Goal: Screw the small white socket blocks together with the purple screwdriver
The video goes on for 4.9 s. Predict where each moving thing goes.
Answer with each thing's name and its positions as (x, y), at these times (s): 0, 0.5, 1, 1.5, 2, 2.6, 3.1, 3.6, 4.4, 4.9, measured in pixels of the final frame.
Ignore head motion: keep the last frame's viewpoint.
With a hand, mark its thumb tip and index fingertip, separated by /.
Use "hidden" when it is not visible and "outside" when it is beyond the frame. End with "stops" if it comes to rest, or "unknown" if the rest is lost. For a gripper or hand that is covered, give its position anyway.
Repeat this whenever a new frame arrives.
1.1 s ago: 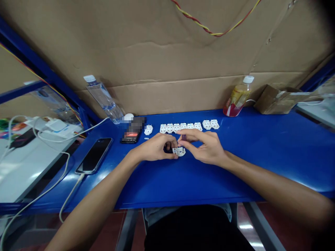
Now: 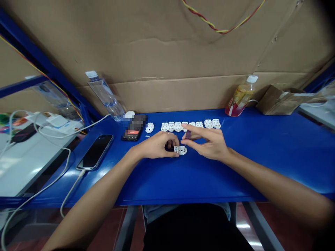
left hand: (179, 157)/(178, 149) (179, 156)/(178, 149) (179, 156)/(178, 149) (179, 156)/(179, 149) (179, 156)/(178, 149) (179, 156)/(178, 149) (179, 156)/(178, 149) (179, 157)/(178, 149) (179, 158)/(183, 151) (179, 157)/(185, 152)
right hand: (184, 143)/(181, 127) (185, 142)/(181, 126) (185, 143)/(179, 129) (184, 143)/(181, 128) (186, 141)/(180, 126) (186, 143)/(181, 130) (185, 144)/(180, 130) (186, 145)/(180, 129) (187, 142)/(180, 127) (190, 136)/(183, 131)

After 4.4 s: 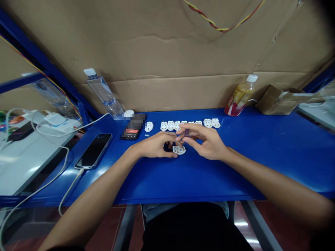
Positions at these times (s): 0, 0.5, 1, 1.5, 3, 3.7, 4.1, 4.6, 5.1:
purple screwdriver: (187, 133) (192, 131) (217, 125) (204, 135) (193, 139) (192, 138) (189, 139) (182, 137) (165, 132)
small white socket block: (179, 149) (179, 149) (179, 149) (179, 150) (175, 151) (174, 150) (174, 150) (157, 150) (154, 150)
left hand: (178, 157)/(183, 150) (178, 157)/(184, 151) (178, 155)/(182, 153) (179, 153)/(181, 154) (175, 145)/(177, 142) (162, 136)/(163, 134) (176, 143)/(176, 141) (158, 148)/(159, 146) (152, 151)/(151, 146)
right hand: (186, 141)/(179, 126) (190, 135)/(182, 130) (212, 131)/(207, 130) (203, 140)/(200, 144) (188, 142)/(183, 144) (187, 140)/(182, 140) (183, 141)/(179, 141) (178, 140)/(176, 144) (164, 134)/(162, 139)

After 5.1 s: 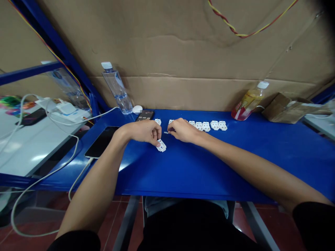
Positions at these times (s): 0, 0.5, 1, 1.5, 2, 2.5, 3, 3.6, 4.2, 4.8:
purple screwdriver: (172, 130) (176, 130) (192, 126) (196, 126) (197, 125) (197, 125) (202, 126) (202, 126) (201, 123) (197, 126)
small white socket block: (161, 146) (159, 145) (165, 121) (163, 113) (165, 114) (165, 123) stops
small white socket block: (171, 122) (171, 122) (171, 122) (171, 122) (171, 122) (171, 122) (171, 122) (172, 123) (178, 131) (188, 143)
left hand: (160, 147)/(158, 142) (159, 145)/(160, 142) (162, 123)/(163, 123) (161, 120)/(164, 112) (162, 116)/(167, 113) (161, 121)/(165, 117) (153, 124)/(161, 122) (171, 126)/(174, 126) (181, 135)/(180, 135) (187, 148)/(189, 146)
right hand: (172, 131)/(169, 136) (175, 132)/(173, 136) (185, 126)/(183, 128) (191, 126)/(189, 129) (192, 124)/(190, 128) (192, 125)/(190, 128) (198, 125)/(190, 125) (201, 129)/(192, 124) (202, 125)/(194, 120) (194, 132)/(197, 119)

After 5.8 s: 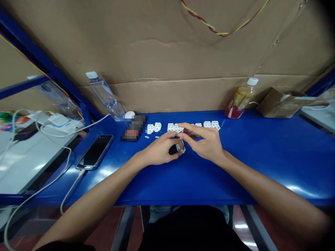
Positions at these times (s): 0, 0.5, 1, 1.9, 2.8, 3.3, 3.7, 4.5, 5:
right hand: (181, 134)/(176, 125) (185, 137)/(176, 128) (185, 139)/(180, 125) (186, 138)/(178, 126) (185, 140)/(180, 130) (185, 139)/(181, 123) (186, 139)/(181, 124) (186, 141)/(181, 127) (189, 138)/(190, 120)

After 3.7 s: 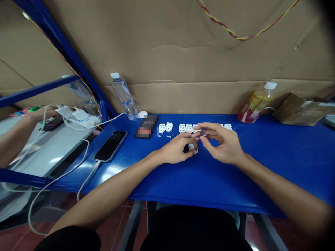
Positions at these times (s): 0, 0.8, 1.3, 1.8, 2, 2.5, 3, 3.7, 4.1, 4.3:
purple screwdriver: (202, 133) (203, 133) (207, 129) (208, 127) (207, 128) (204, 129) (195, 134) (196, 136) stops
left hand: (195, 151)/(197, 152) (195, 151)/(197, 152) (196, 147)/(198, 147) (170, 131)/(172, 133) (172, 134)/(174, 136) (180, 138)/(183, 136) (191, 153)/(192, 153) stops
right hand: (200, 139)/(198, 122) (200, 140)/(197, 125) (204, 138)/(207, 119) (206, 135)/(208, 118) (205, 136)/(207, 118) (202, 138)/(204, 122) (195, 142)/(197, 127) (196, 141)/(192, 129) (194, 142)/(193, 128) (195, 144)/(191, 128)

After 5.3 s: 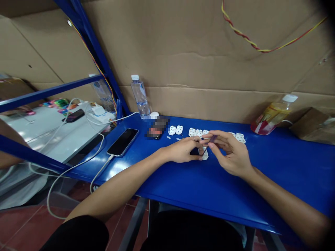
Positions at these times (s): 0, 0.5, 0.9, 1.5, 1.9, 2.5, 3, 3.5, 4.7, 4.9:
purple screwdriver: (212, 139) (210, 141) (211, 139) (211, 139) (211, 137) (212, 139) (213, 138) (214, 139) (219, 136) (219, 136)
left hand: (203, 159)/(201, 158) (202, 159)/(202, 158) (203, 159)/(201, 158) (203, 159)/(202, 158) (204, 158)/(203, 157) (202, 156)/(204, 156) (202, 157)/(204, 157) (202, 156)/(203, 156) (182, 139)/(182, 140) (184, 142)/(183, 144)
right hand: (209, 146)/(209, 131) (209, 147)/(208, 134) (209, 147)/(208, 133) (209, 146)/(212, 127) (210, 145)/(210, 129) (210, 146)/(210, 131) (210, 145)/(210, 128) (212, 144)/(213, 128) (216, 142)/(217, 128) (216, 142)/(216, 129)

